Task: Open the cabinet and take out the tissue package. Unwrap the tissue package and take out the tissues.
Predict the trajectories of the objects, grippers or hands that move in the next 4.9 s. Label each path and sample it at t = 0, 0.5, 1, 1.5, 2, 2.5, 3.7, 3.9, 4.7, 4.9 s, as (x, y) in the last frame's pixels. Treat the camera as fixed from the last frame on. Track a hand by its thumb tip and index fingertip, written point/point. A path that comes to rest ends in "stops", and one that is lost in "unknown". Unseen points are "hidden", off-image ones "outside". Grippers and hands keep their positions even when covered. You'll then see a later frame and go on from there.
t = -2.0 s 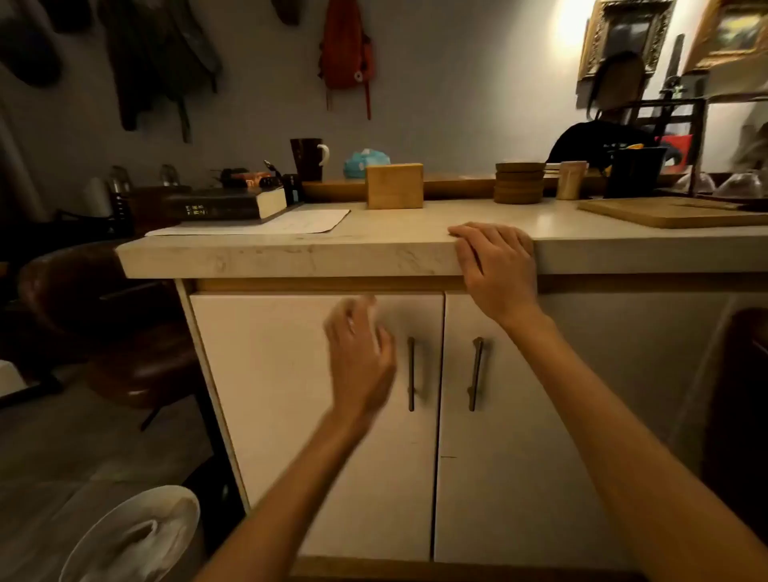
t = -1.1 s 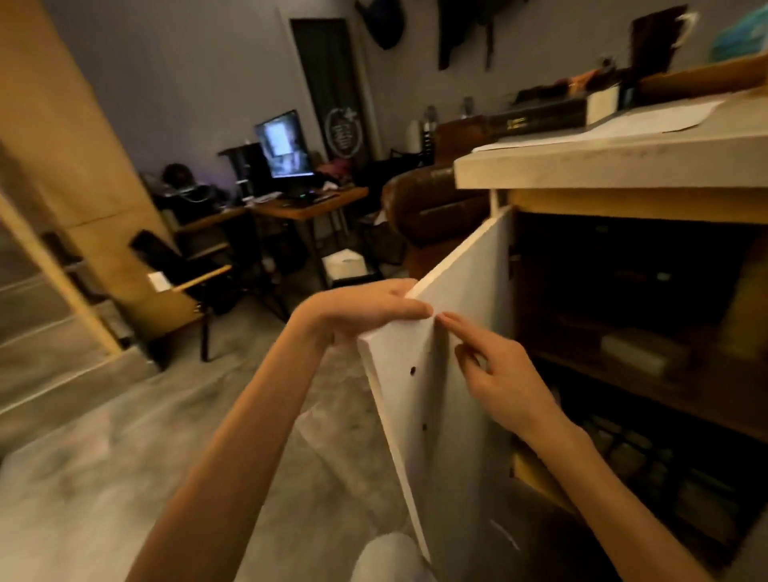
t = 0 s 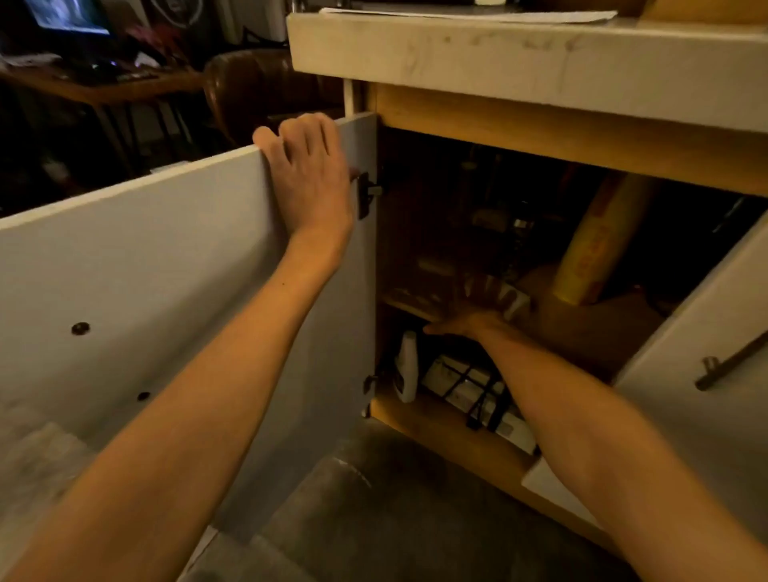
white cabinet door: (180, 318) (162, 307) (255, 393) (425, 423) (472, 318) (468, 307) (461, 244) (461, 244) hidden hidden
clear plastic bag: (462, 294) (420, 333) (442, 324) (711, 333) outside outside outside outside outside outside
stack of white tissues: (486, 294) (448, 350) (413, 351) (670, 398) outside (733, 501) outside outside outside outside
left hand: (332, 178)/(299, 139) (340, 185)/(298, 139) (189, 321)/(214, 268) (530, 387)/(463, 255) (682, 262)/(606, 193) (690, 250)/(600, 192) (698, 55)/(702, 0) (680, 93)/(692, 13) outside/(720, 24) outside
right hand: (422, 334)/(452, 294) (467, 374)/(450, 313) (423, 352)/(421, 335) (709, 414)/(731, 324) outside outside outside outside outside outside

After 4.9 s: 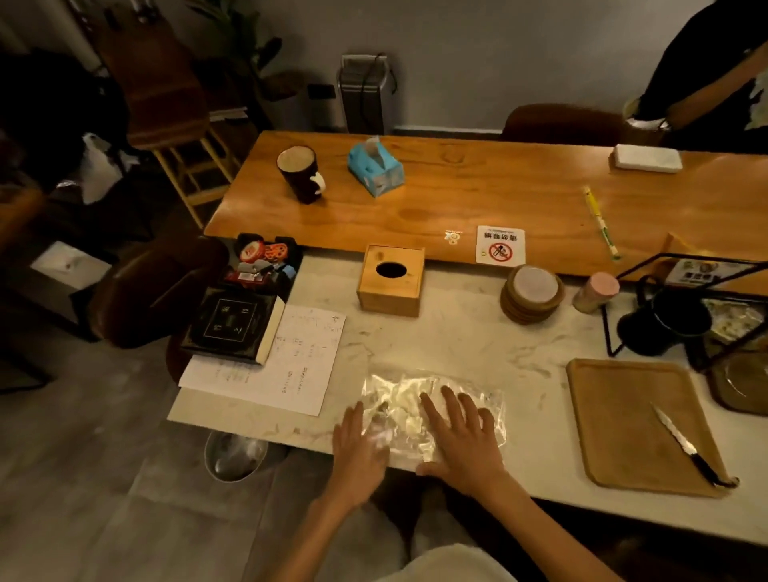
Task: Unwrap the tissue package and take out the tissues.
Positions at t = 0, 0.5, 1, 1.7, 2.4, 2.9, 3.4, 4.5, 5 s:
clear plastic bag: (426, 414) (412, 401) (415, 407) (422, 340) (416, 293) (399, 312) (355, 210) (290, 159) (320, 29)
stack of white tissues: (466, 410) (446, 385) (451, 403) (446, 353) (412, 338) (399, 356) (334, 279) (281, 219) (311, 122)
left hand: (384, 441)/(385, 400) (385, 403)/(397, 387) (396, 453)/(396, 448) (360, 401)/(377, 396) (380, 195)/(394, 196) (342, 235)/(352, 238) (309, 163)/(325, 172) outside outside
right hand: (418, 488)/(429, 407) (442, 407)/(440, 373) (422, 483)/(433, 411) (432, 337)/(448, 314) (511, 243)/(497, 236) (470, 264)/(467, 230) (350, 125)/(346, 121) outside outside

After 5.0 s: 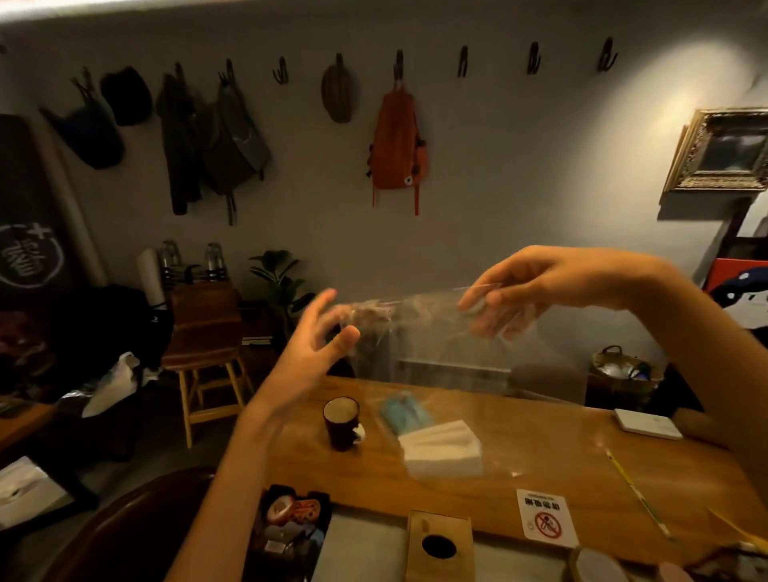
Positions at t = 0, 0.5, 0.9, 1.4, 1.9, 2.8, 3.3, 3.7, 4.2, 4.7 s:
clear plastic bag: (450, 390) (419, 364) (400, 342) (419, 355) (440, 330) (430, 336) (444, 334) (442, 392) outside outside
stack of white tissues: (440, 450) (388, 434) (361, 391) (371, 428) (403, 403) (463, 430) (463, 428) (445, 513) outside outside
left hand: (365, 329)/(344, 294) (408, 262)/(414, 258) (367, 252)/(376, 245) (384, 254)/(397, 249) (380, 222)/(363, 167) (465, 231)/(468, 202) (488, 202)/(473, 192) (402, 287)/(404, 294) (450, 527)/(440, 540) (473, 519)/(465, 532)
right hand: (487, 301)/(462, 309) (409, 266)/(408, 250) (364, 245)/(375, 239) (441, 180)/(439, 170) (472, 255)/(473, 233) (475, 270)/(477, 235) (459, 283)/(460, 249) (498, 375)/(492, 336) outside/(540, 551) outside/(477, 563)

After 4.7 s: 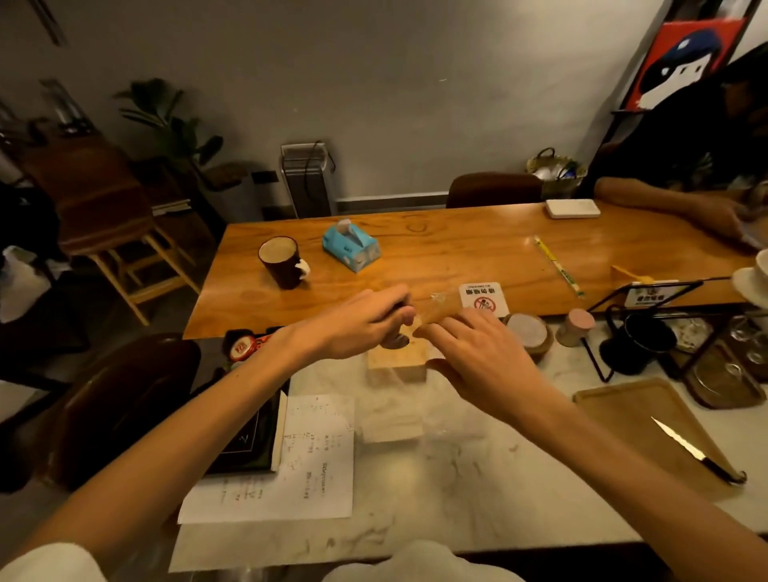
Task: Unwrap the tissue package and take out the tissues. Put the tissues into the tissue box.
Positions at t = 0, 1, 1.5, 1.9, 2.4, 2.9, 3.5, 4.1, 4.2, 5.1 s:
clear plastic bag: (420, 396) (449, 452) (441, 419) (435, 396) (428, 370) (340, 260) (294, 360) (309, 385) (303, 396) (303, 396)
stack of white tissues: (392, 418) (414, 432) (419, 412) (423, 397) (428, 378) (511, 294) (458, 378) (464, 415) (463, 415) (458, 425)
wooden tissue box: (397, 358) (397, 358) (397, 358) (397, 358) (397, 358) (397, 358) (397, 358) (397, 358) (397, 358) (402, 465)
left hand: (416, 307)/(410, 319) (438, 396)/(417, 388) unknown
right hand: (432, 374)/(423, 341) (469, 541)/(435, 481) unknown

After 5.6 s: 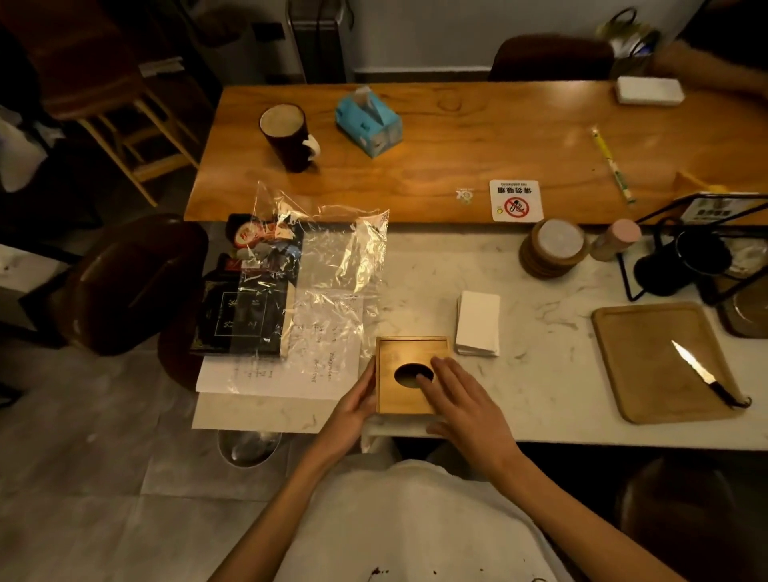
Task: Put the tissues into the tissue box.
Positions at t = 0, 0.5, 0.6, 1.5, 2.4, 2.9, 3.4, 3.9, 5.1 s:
stack of white tissues: (478, 323) (478, 323) (478, 323) (487, 337) (539, 379) (539, 378) (519, 374) (533, 368) (405, 383)
left hand: (378, 396)/(375, 361) (378, 390)/(373, 353) (378, 389)/(373, 352) (484, 337)/(470, 347) (511, 398)/(502, 355) (512, 393)/(502, 347) (401, 356)/(394, 327) (373, 355)/(385, 322) (367, 362)/(386, 329)
right hand: (433, 439)/(423, 380) (435, 305)/(430, 308) (431, 289)/(429, 295) (475, 334)/(475, 302) (536, 399)/(558, 350) (533, 398)/(570, 340) (524, 376)/(522, 347) (534, 376)/(519, 360) (395, 370)/(383, 360)

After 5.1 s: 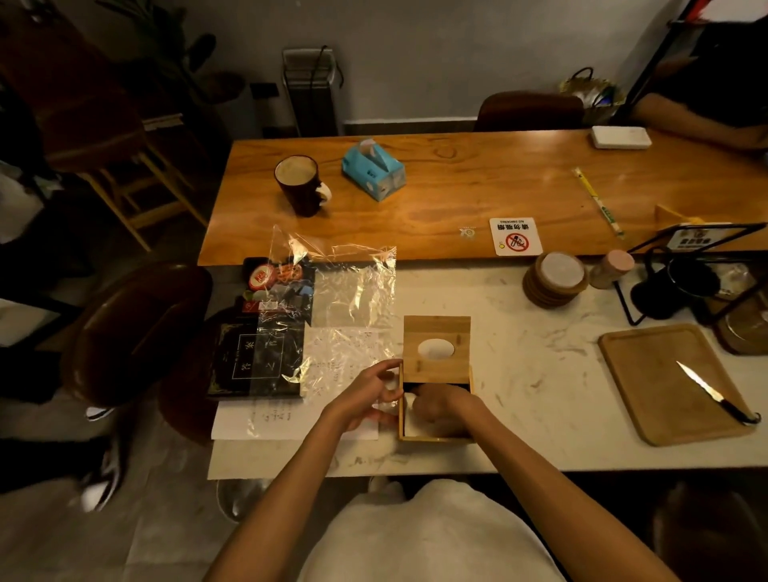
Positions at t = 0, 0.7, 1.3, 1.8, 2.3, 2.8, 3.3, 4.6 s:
stack of white tissues: (430, 416) (428, 413) (428, 415) (433, 413) (437, 410) (437, 410) (437, 410) (463, 272)
wooden tissue box: (436, 398) (436, 398) (435, 398) (436, 399) (438, 403) (438, 405) (437, 405) (461, 278)
left hand: (390, 397)/(407, 363) (394, 392)/(407, 362) (395, 389)/(407, 362) (393, 383)/(409, 361) (397, 353)/(428, 355) (416, 393)/(413, 370) (400, 375)/(394, 369) (427, 255)/(451, 262)
right hand: (418, 404)/(403, 394) (429, 413)/(417, 394) (419, 423)/(406, 389) (403, 440)/(412, 439) (506, 367)/(476, 368) (466, 389)/(460, 368) (496, 380)/(487, 375) (511, 252)/(490, 265)

